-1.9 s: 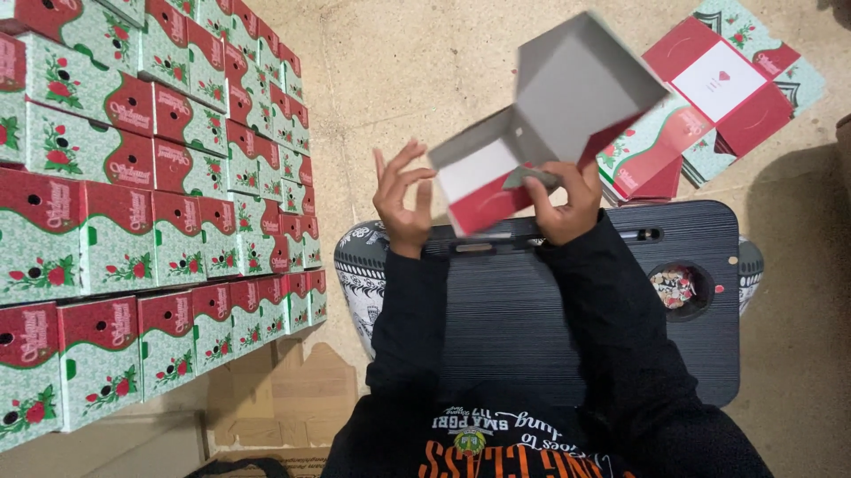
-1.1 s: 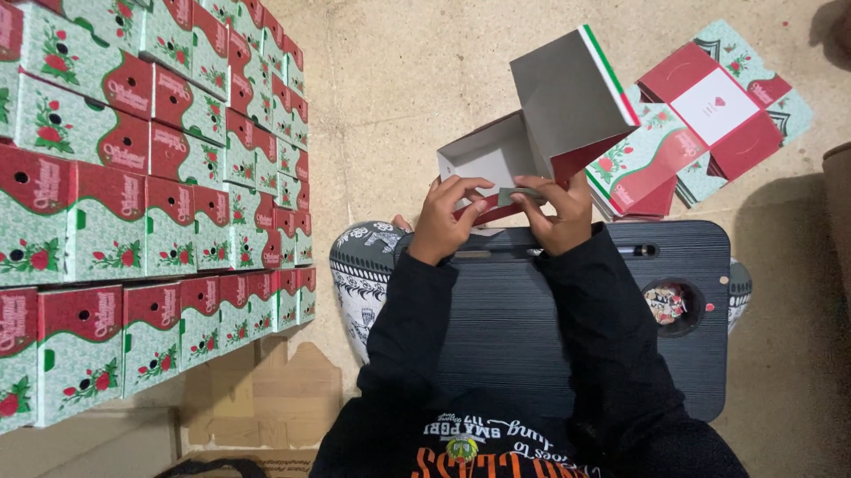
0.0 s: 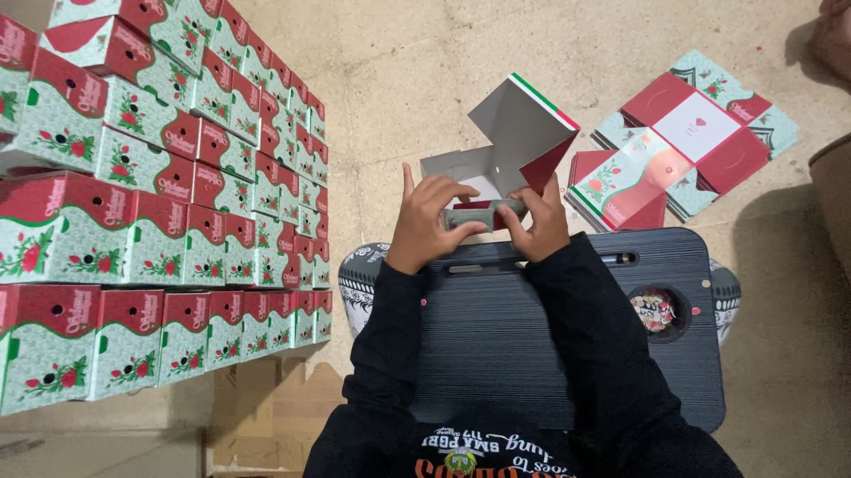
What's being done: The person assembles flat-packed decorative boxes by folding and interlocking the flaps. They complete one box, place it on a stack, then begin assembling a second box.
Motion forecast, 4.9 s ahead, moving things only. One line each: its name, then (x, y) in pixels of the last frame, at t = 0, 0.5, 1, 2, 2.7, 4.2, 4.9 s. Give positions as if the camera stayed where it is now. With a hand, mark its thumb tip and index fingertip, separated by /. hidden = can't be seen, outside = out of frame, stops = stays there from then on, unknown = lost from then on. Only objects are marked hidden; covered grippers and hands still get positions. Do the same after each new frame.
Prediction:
red and green floral gift box: (503, 166) (501, 166) (498, 165) (486, 174) (488, 202) (481, 278) (480, 269)
left hand: (492, 231)/(478, 195) (478, 201)/(466, 200) (500, 220)/(474, 204) (480, 217)/(487, 209) (543, 330)/(551, 294) (440, 308)/(440, 256) (434, 286)/(438, 265)
right hand: (501, 206)/(514, 202) (500, 206)/(512, 203) (503, 207)/(512, 206) (496, 217)/(500, 216) (513, 239)/(505, 226) (519, 279)/(522, 253) (514, 278)/(516, 248)

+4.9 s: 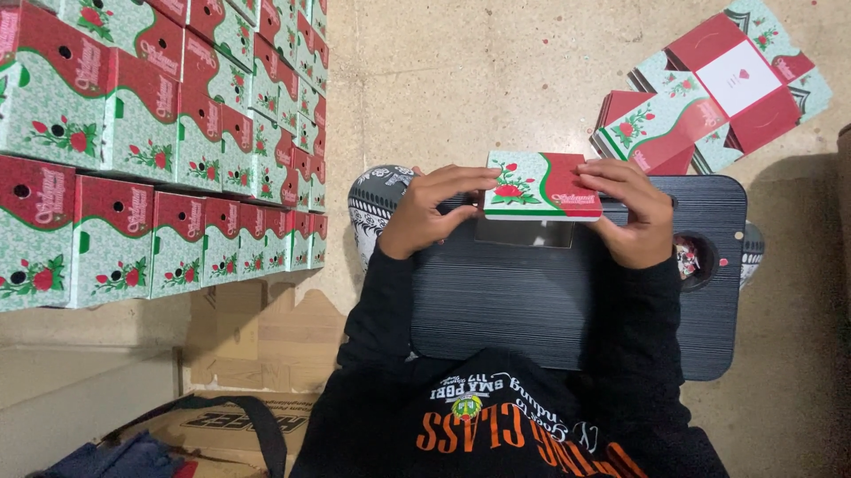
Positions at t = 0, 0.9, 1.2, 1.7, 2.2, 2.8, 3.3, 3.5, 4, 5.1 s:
left hand: (485, 210)/(497, 186) (484, 209)/(495, 187) (487, 209)/(497, 185) (486, 210)/(498, 185) (486, 210)/(498, 185) (486, 217)/(498, 195) (488, 219)/(499, 199) (489, 218)/(500, 197) (489, 217)/(500, 195) (495, 236)/(501, 211)
right hand: (571, 210)/(580, 177) (572, 214)/(579, 179) (581, 212)/(586, 176) (588, 210)/(591, 172) (588, 213)/(590, 173) (578, 229)/(581, 189) (588, 228)/(583, 187) (590, 225)/(585, 186) (585, 227)/(581, 188) (564, 243)/(561, 221)

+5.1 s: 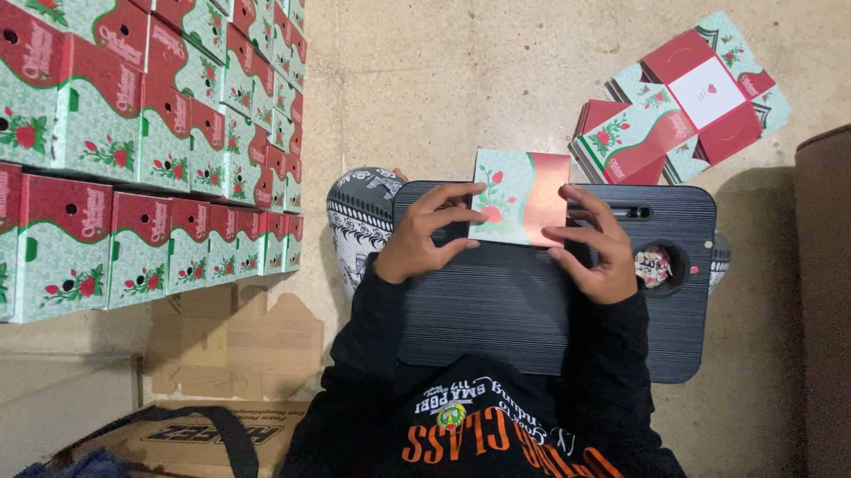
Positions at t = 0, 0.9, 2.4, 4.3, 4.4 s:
red and green floral gift box: (520, 199) (516, 201) (451, 147) hidden outside
left hand: (483, 244)/(488, 219) (477, 245)/(475, 199) (468, 211)/(421, 155) unknown
right hand: (549, 251)/(546, 230) (564, 244)/(584, 200) (512, 125)/(489, 110) (514, 120)/(488, 113) (509, 123)/(484, 120)

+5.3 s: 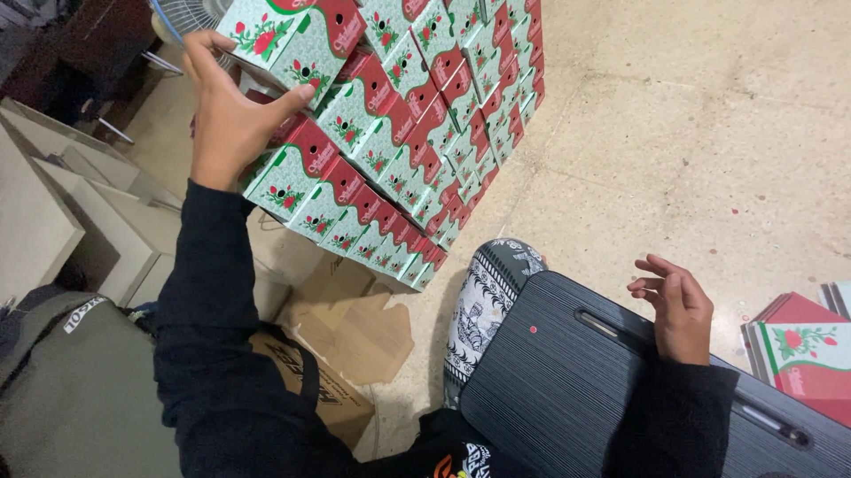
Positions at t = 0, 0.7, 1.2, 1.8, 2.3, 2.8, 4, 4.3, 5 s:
flat floral cardboard box blank: (808, 358) (808, 358) (808, 358) (808, 358) outside outside outside stops
left hand: (304, 88)/(230, 53) (300, 101)/(238, 67) (489, 299)/(458, 215) (710, 332)/(696, 317) (719, 332)/(676, 335) (717, 328)/(678, 332) (713, 328)/(670, 335) stops
right hand: (672, 272)/(650, 259) (673, 271)/(649, 258) (663, 271)/(648, 255) (847, 317)/(842, 305) (784, 350)/outside (793, 362)/(823, 358) (793, 344)/(810, 350) (790, 348)/(806, 356) (785, 350)/(805, 348)

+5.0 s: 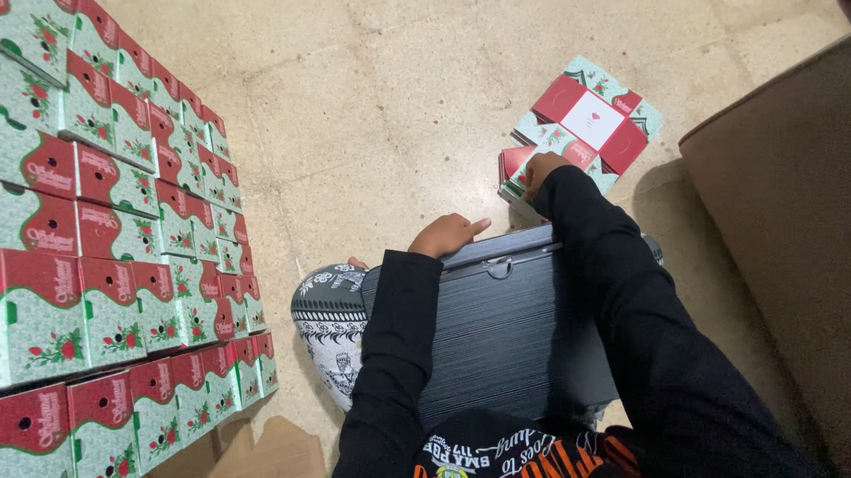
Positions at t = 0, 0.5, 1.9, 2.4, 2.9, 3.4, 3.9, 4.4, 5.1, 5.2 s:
flat floral cardboard box blank: (553, 159) (550, 151) (506, 311) (536, 422) (524, 384) (489, 403) (484, 415) (472, 394) (463, 392) (463, 393)
left hand: (490, 222)/(471, 249) (494, 228)/(474, 249) (477, 310)/(487, 285) (414, 462)/(419, 437) (557, 450)/(539, 397) (522, 430)/(507, 382) (525, 451)/(459, 393) (525, 429)/(496, 377) (527, 434)/(497, 383) (527, 436)/(494, 385)
right hand: (523, 196)/(529, 185) (536, 169)/(541, 170) (618, 308)/(625, 290) (629, 334)/(626, 329) (632, 337)/(625, 333) (575, 411)/(569, 378) (529, 423)/(528, 383) (529, 418)/(529, 389) (537, 360)/(546, 358) (539, 369)/(545, 367)

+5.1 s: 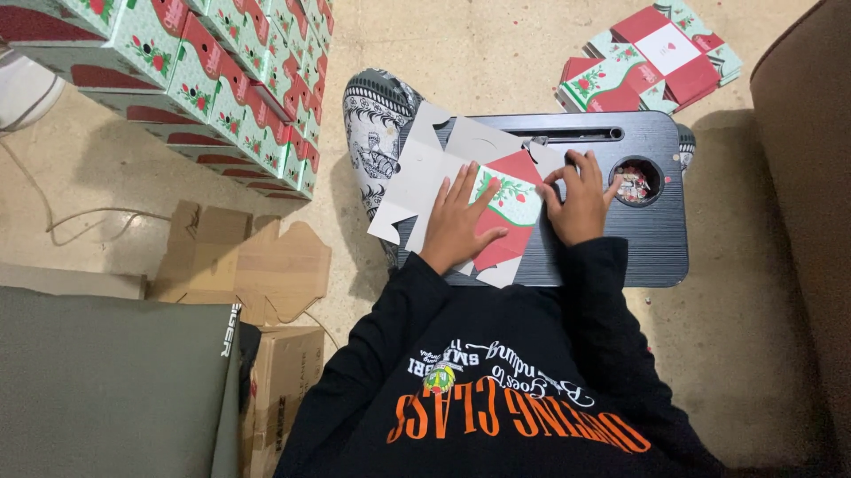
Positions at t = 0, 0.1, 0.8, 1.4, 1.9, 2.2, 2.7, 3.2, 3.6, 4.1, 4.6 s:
flat floral cardboard box blank: (465, 194) (465, 194) (474, 197) (482, 205) (471, 200) stops
left hand: (511, 231)/(498, 182) (511, 232)/(495, 182) (493, 216)/(463, 161) (474, 204)/(468, 175) (418, 191)/(432, 173) (406, 192)/(412, 172) (431, 199)/(410, 158) (428, 196)/(418, 161) (431, 197)/(433, 173) stops
right hand: (542, 188)/(550, 186) (541, 195)/(547, 192) (505, 252)/(544, 205) (507, 252)/(545, 194) (486, 240)/(516, 187) (474, 237)/(506, 189) (500, 254)/(498, 224) (506, 248)/(509, 239) (515, 217)/(522, 220) (522, 180)/(531, 185) (516, 202)/(526, 207)

